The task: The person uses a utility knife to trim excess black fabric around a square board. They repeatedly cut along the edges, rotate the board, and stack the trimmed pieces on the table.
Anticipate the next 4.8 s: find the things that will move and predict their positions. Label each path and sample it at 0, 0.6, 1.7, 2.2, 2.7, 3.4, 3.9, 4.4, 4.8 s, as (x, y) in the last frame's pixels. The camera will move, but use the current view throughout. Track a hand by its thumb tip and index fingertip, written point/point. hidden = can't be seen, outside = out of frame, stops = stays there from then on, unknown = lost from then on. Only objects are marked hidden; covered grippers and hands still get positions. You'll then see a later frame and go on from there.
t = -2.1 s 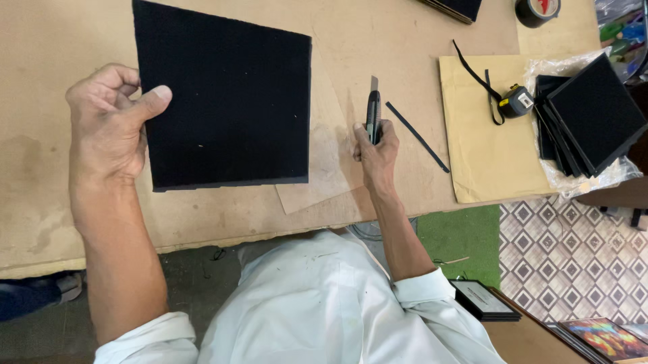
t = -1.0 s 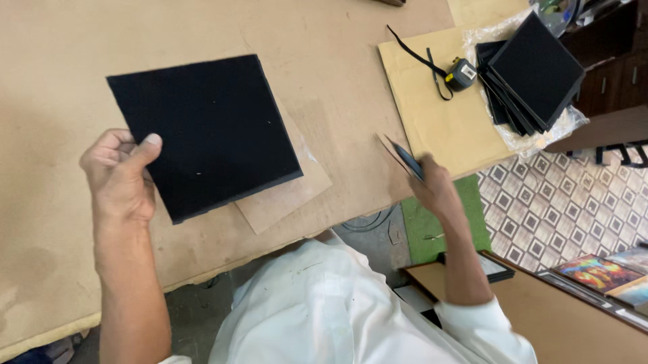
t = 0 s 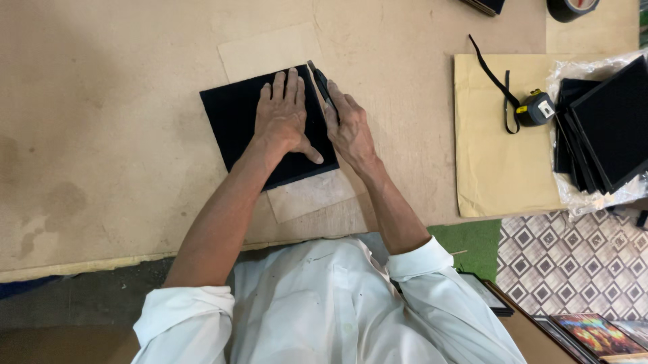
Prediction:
black fabric-covered square board: (268, 127) (268, 123) (268, 130) (270, 132) (141, 78) (269, 125) (272, 131) (270, 126) (268, 125)
black utility knife: (323, 89) (317, 87) (350, 196) (390, 183) (351, 166) (418, 184) (352, 121) (323, 90) (319, 90)
left hand: (316, 167)/(297, 80) (317, 166)/(299, 79) (317, 164)/(299, 82) (284, 139)/(254, 70) (108, 71)/(103, 62) (223, 126)/(202, 130) (314, 161)/(304, 72) (315, 166)/(302, 78) (315, 164)/(302, 78)
right hand: (330, 105)/(331, 79) (330, 113)/(326, 92) (362, 222)/(359, 195) (375, 201)/(385, 190) (351, 182)/(361, 159) (409, 201)/(416, 183) (353, 138)/(361, 109) (332, 109)/(332, 81) (331, 113)/(328, 89)

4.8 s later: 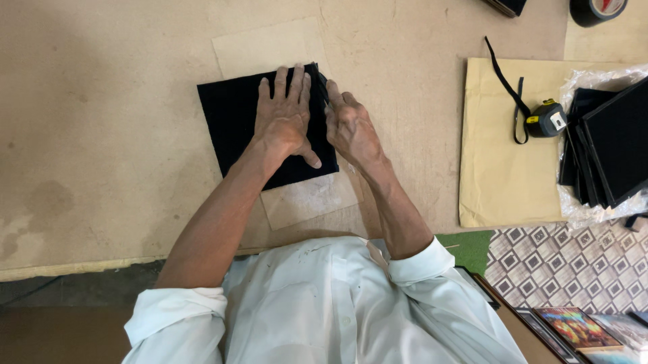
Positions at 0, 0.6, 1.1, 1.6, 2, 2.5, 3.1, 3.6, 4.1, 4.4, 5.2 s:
black fabric-covered square board: (267, 128) (268, 129) (266, 130) (269, 133) (269, 133) (268, 131) (268, 124) (158, 80) (321, 96) (484, 70) outside
black utility knife: (323, 91) (340, 157) (349, 197) (426, 168) (427, 175) stops
thin black fabric strip: hidden hidden (327, 115) (331, 133) (329, 120) (329, 130) (322, 127) (322, 122) hidden hidden hidden
left hand: (315, 170)/(304, 77) (317, 167)/(305, 76) (316, 166)/(306, 77) (320, 128)/(327, 127) (332, 127)/(328, 131) (275, 111)/(251, 85) (222, 143)/(208, 147) (81, 147)/(50, 150) (269, 136)/(251, 127) (398, 104)/(390, 78) (388, 160)/(377, 144)
right hand: (334, 117)/(333, 91) (348, 183)/(346, 154) (361, 228)/(362, 201) (413, 211)/(439, 188) (402, 234)/(424, 213) (373, 222)/(381, 203) (326, 196)/(331, 171) (331, 173)/(331, 164) (469, 179)/(463, 143) (542, 144)/(566, 115) (565, 151)/(595, 142)

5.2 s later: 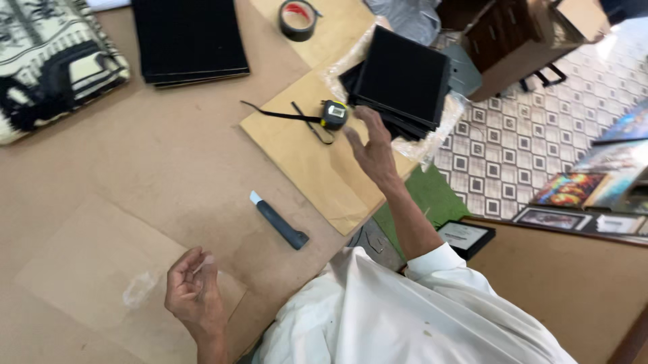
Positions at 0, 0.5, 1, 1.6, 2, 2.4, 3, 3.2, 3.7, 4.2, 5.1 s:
black utility knife: (279, 222) (279, 222) (279, 222) (279, 222) (279, 222) (279, 222) (279, 222) (279, 222) (274, 217) (268, 212) (147, 237)
black fabric-covered square board: (402, 77) (402, 77) (402, 74) (396, 80) (389, 79) (389, 76) (337, 81) (200, 169) (58, 330) (109, 312) hidden
left hand: (211, 258)/(197, 251) (375, 109)/(369, 90) (385, 92)/(370, 78) (386, 57)/(372, 54) (335, 97)/(318, 79) (366, 163)/(359, 147) (223, 177)/(210, 168) (56, 289)/(110, 238) outside (147, 334)/(86, 309) unknown
right hand: (349, 133)/(360, 113) (445, 135)/(463, 114) (430, 119)/(445, 110) (429, 110)/(431, 106) (422, 126)/(427, 124) (412, 113)/(423, 120) (392, 144)/(399, 120) (313, 224)/(301, 190) (186, 318)/(166, 292) (274, 236)/(275, 213) (155, 252)/(142, 232)

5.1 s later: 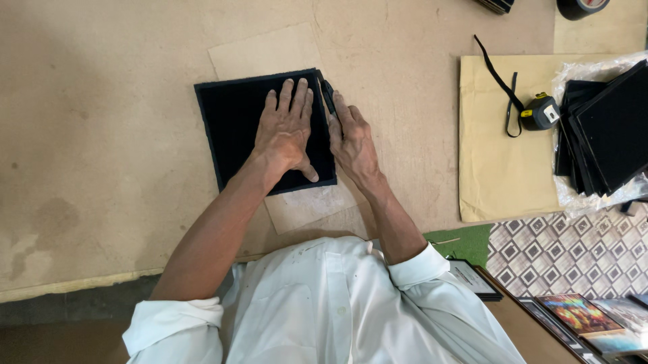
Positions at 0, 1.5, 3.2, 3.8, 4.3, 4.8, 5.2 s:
black utility knife: (328, 99) (337, 179) (368, 170) (393, 170) (323, 108) (309, 92) (306, 92)
black fabric-covered square board: hidden (264, 131) hidden (252, 138) (251, 136) stops
right hand: (335, 119)/(338, 93) (341, 206)/(343, 177) (354, 192)/(367, 171) (385, 182)/(392, 166) (328, 127)/(332, 97) (319, 114)/(319, 86) (321, 118)/(314, 89)

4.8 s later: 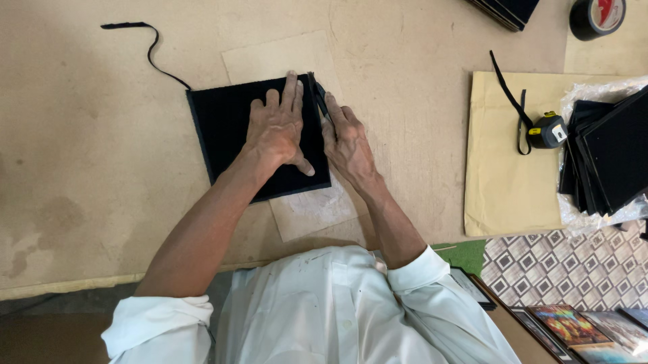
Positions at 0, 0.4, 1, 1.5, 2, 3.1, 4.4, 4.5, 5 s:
black utility knife: (322, 101) (319, 102) (333, 178) (364, 218) (417, 245) (345, 186) (322, 101) (320, 100) (319, 109)
thin black fabric strip: hidden hidden hidden (322, 130) (324, 131) outside stops
left hand: (306, 183)/(292, 88) (306, 184)/(291, 85) (307, 179)/(291, 85) (307, 179)/(294, 87) (316, 71)/(321, 70) (246, 120)/(233, 113) (303, 180)/(298, 87) stops
right hand: (331, 124)/(332, 96) (333, 128)/(327, 99) (342, 206)/(339, 176) (370, 244)/(376, 217) (413, 263)/(429, 238) (341, 207)/(352, 180) (330, 122)/(334, 93) (329, 121)/(332, 93) (332, 133)/(328, 108)

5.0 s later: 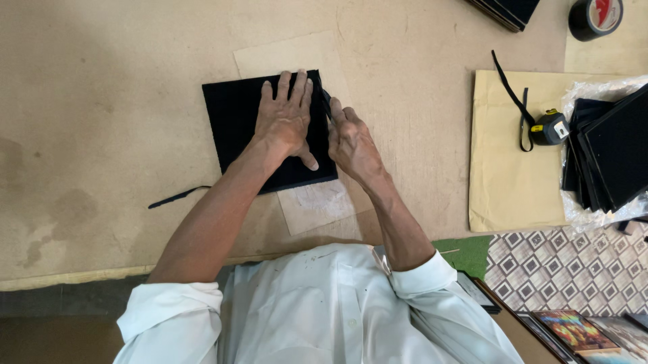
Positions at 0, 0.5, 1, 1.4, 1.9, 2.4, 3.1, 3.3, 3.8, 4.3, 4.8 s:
black utility knife: (327, 104) (340, 176) (362, 214) (429, 231) (429, 231) (402, 220) (401, 214) (407, 212) (395, 195) (317, 105) (309, 102)
black fabric-covered square board: (269, 132) (267, 133) (267, 134) (268, 133) (285, 127) (278, 122) (281, 113) (282, 111) (258, 142) stops
thin black fabric strip: (179, 195) (179, 195) (179, 195) (179, 195) (253, 186) (264, 186) (294, 183) (305, 182) (334, 179) stops
thin black fabric strip: hidden (332, 125) (332, 125) (343, 141) (327, 84) (326, 70) (300, 20) (290, 1) (300, 18) stops
left hand: (311, 175)/(306, 81) (312, 171)/(307, 82) (312, 170)/(308, 83) (334, 137)/(334, 138) (290, 92)/(265, 44) (259, 87)/(245, 78) unknown
right hand: (339, 128)/(335, 104) (348, 202)/(347, 173) (367, 236)/(376, 209) (422, 246)/(439, 224) (421, 247)/(435, 225) (399, 237)/(411, 214) (398, 231)/(410, 206) (402, 230)/(414, 205) (390, 211)/(403, 184) (326, 125)/(327, 97) (322, 125)/(319, 99)

